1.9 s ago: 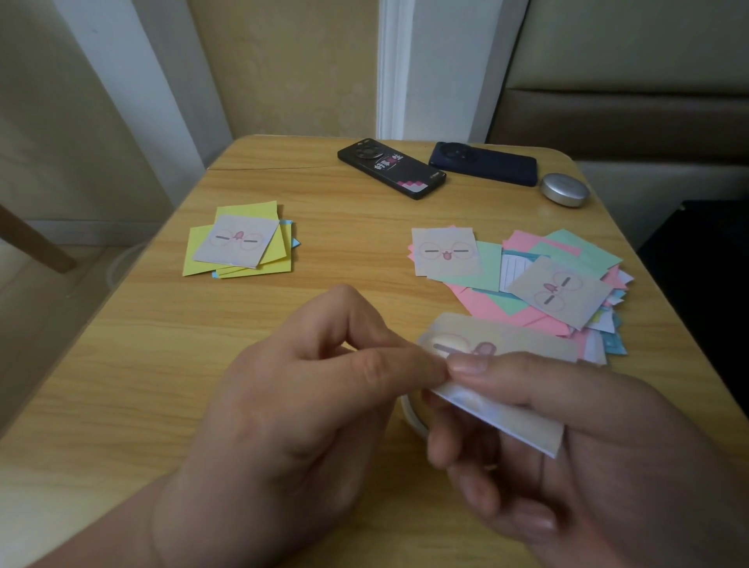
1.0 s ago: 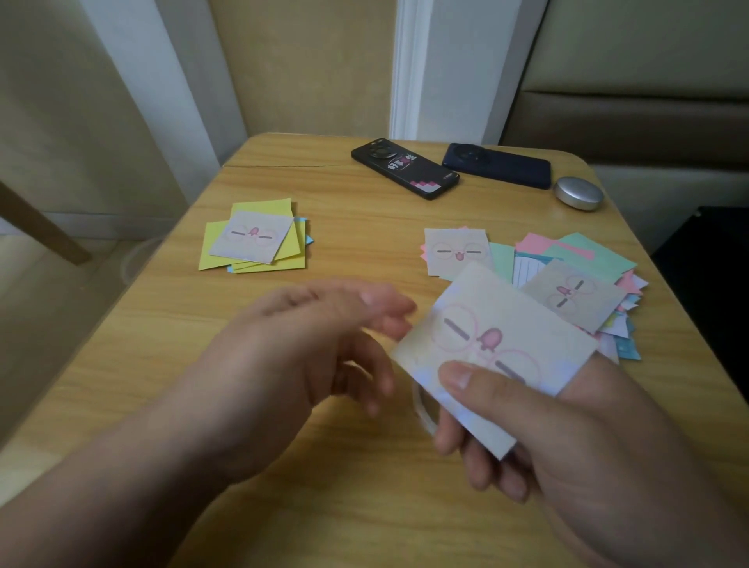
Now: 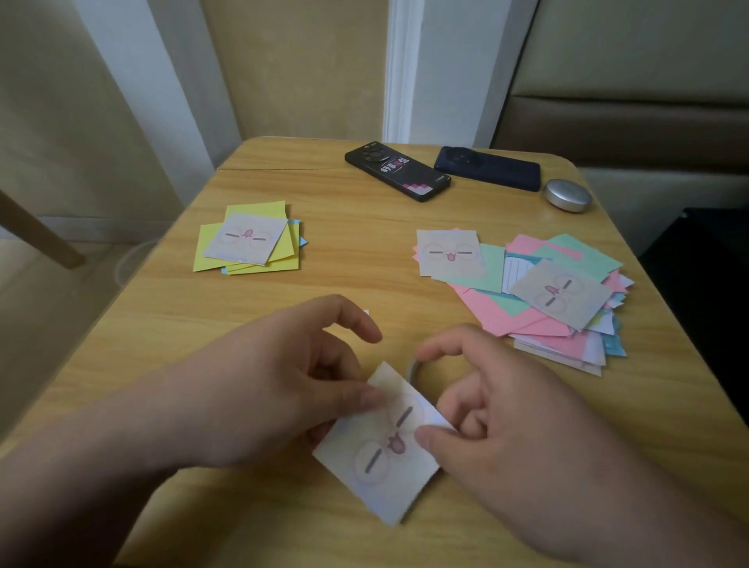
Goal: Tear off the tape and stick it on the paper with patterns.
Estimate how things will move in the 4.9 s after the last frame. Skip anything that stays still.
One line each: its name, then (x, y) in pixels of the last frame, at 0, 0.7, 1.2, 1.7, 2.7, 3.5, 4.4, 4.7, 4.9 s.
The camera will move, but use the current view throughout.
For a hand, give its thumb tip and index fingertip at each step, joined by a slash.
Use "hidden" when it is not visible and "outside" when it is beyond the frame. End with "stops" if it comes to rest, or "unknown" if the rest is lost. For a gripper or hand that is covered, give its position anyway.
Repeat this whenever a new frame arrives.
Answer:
square paper with pink face pattern: (389, 443) (373, 401) (417, 382) (415, 391) stops
roll of white double-sided tape: (417, 370) (484, 355) (511, 349) (413, 387) (474, 433) (489, 435) (465, 362) (451, 416) (527, 313)
left hand: (390, 401)/(386, 346) (349, 371)/(370, 314) (407, 366)/(394, 298) (423, 425)/(411, 360) (447, 373)/(428, 265) (462, 352)/(483, 319) (451, 327)/(463, 332) (386, 279)/(392, 275) (338, 271)/(341, 260)
right hand: (421, 423)/(413, 356) (476, 399)/(496, 398) (495, 354)/(508, 369) (418, 445)/(435, 437) (458, 360)/(436, 353) (461, 350)/(440, 366) (440, 348)/(445, 379) (408, 419)/(418, 447) (505, 293)/(492, 282)

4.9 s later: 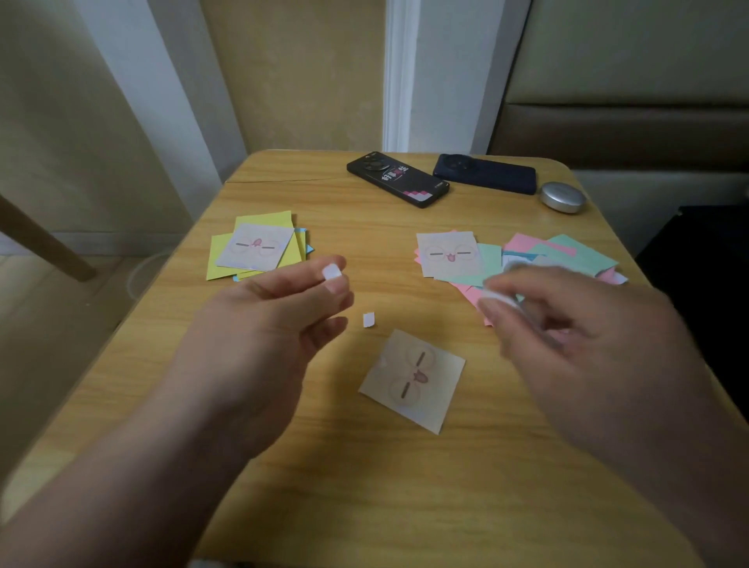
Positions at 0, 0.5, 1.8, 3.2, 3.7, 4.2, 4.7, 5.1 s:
roll of white double-sided tape: (521, 307) (479, 299) stops
small white piece of tape: (331, 272) (377, 323) hidden (460, 346) (458, 347) (465, 346) stops
left hand: (345, 273)/(348, 263) (396, 347)/(400, 336) (434, 415)/(478, 346) (461, 424)/(484, 336) (459, 426)/(485, 334) (461, 427)/(483, 339) (461, 418)/(483, 337) (463, 440)/(485, 347)
right hand: (500, 288)/(488, 278) (456, 322)/(453, 307) (456, 357)/(442, 371) (473, 354)/(455, 373) (469, 357)/(456, 375) (475, 364)/(463, 382) (474, 359)/(467, 382) (476, 370)/(477, 391)

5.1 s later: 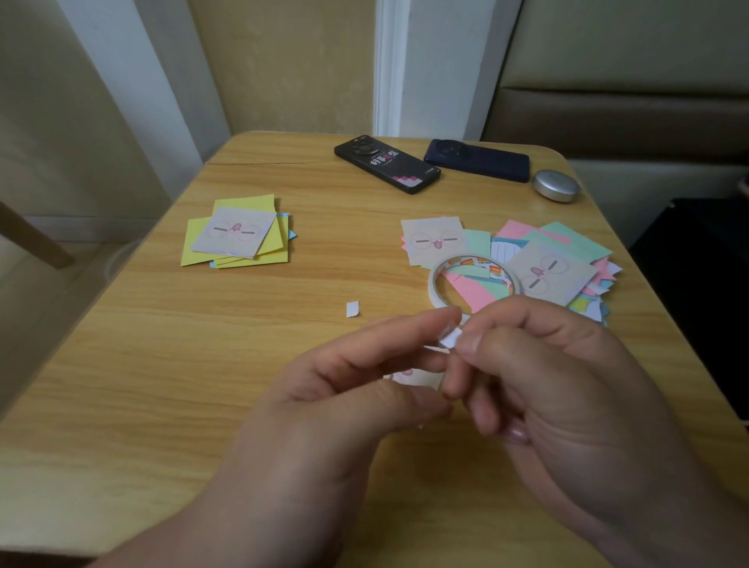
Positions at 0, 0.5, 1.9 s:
square paper with pink face pattern: (410, 377) (410, 377) (400, 394)
small white piece of tape: (452, 337) (428, 340) (304, 290)
left hand: (444, 440)/(471, 338) (301, 260)/(325, 224) (268, 203)/(305, 231)
right hand: (461, 364)/(461, 386) (453, 378)/(454, 387) (350, 391)/(382, 330)

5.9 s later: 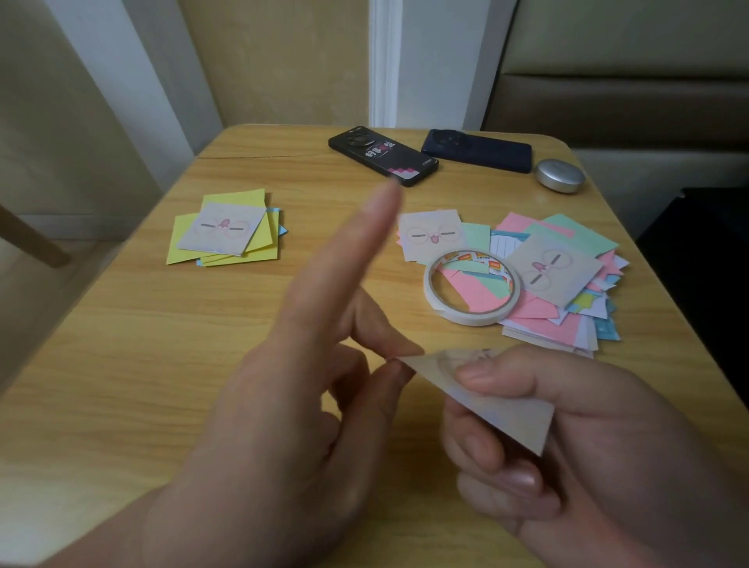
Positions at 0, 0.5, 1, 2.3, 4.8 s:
square paper with pink face pattern: (486, 386) (462, 370) (445, 359) (419, 410) (419, 410)
roll of white double-sided tape: (473, 287) (473, 287) (473, 287) (459, 263) (501, 290)

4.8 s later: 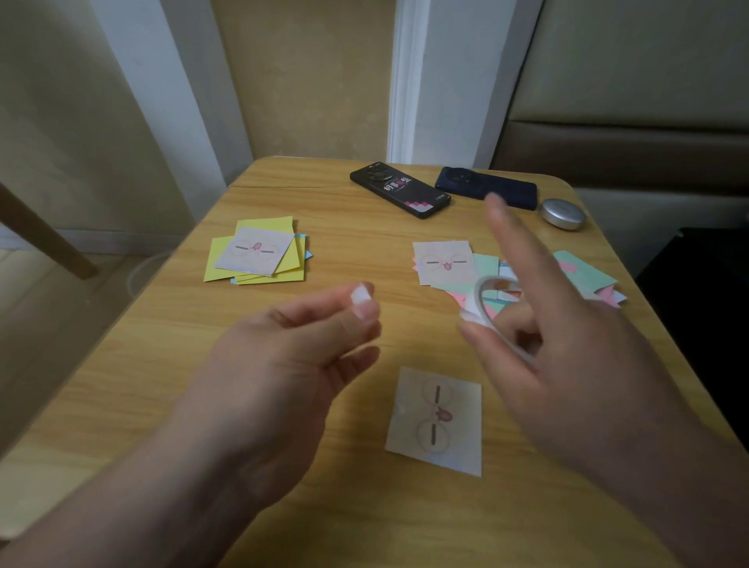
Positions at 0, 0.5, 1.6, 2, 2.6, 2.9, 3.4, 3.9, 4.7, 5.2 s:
roll of white double-sided tape: (509, 316) (463, 333) stops
small white piece of tape: (360, 295) (399, 333) (437, 377) (451, 361) (472, 347) (476, 350) (477, 351) (479, 351) (462, 360) (452, 364)
left hand: (375, 312)/(380, 298) (421, 359)/(429, 344) (467, 429)/(456, 372) (454, 453)/(474, 361) (470, 438)/(494, 350) (479, 432)/(501, 351) (437, 392)/(485, 342) (383, 331)/(483, 347) (424, 388)/(417, 407) unknown
right hand: (459, 315)/(476, 193) (432, 320)/(434, 308) (458, 402)/(457, 394) (449, 382)/(451, 352) (464, 375)/(476, 346) (468, 375)/(485, 353) (470, 370)/(483, 345) (472, 369)/(488, 351) (456, 384)/(448, 360) (441, 409)/(434, 380)

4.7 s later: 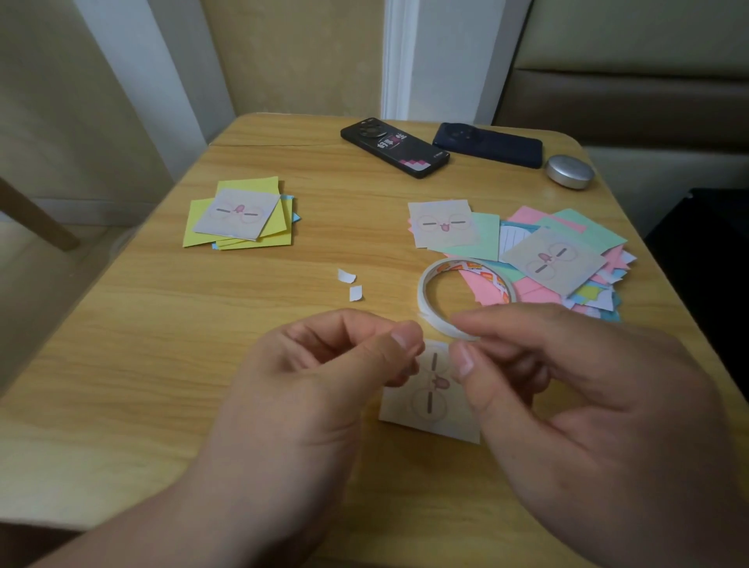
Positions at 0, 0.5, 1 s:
right hand: (456, 349)/(447, 322) (439, 377)/(432, 345) (441, 366)/(429, 335)

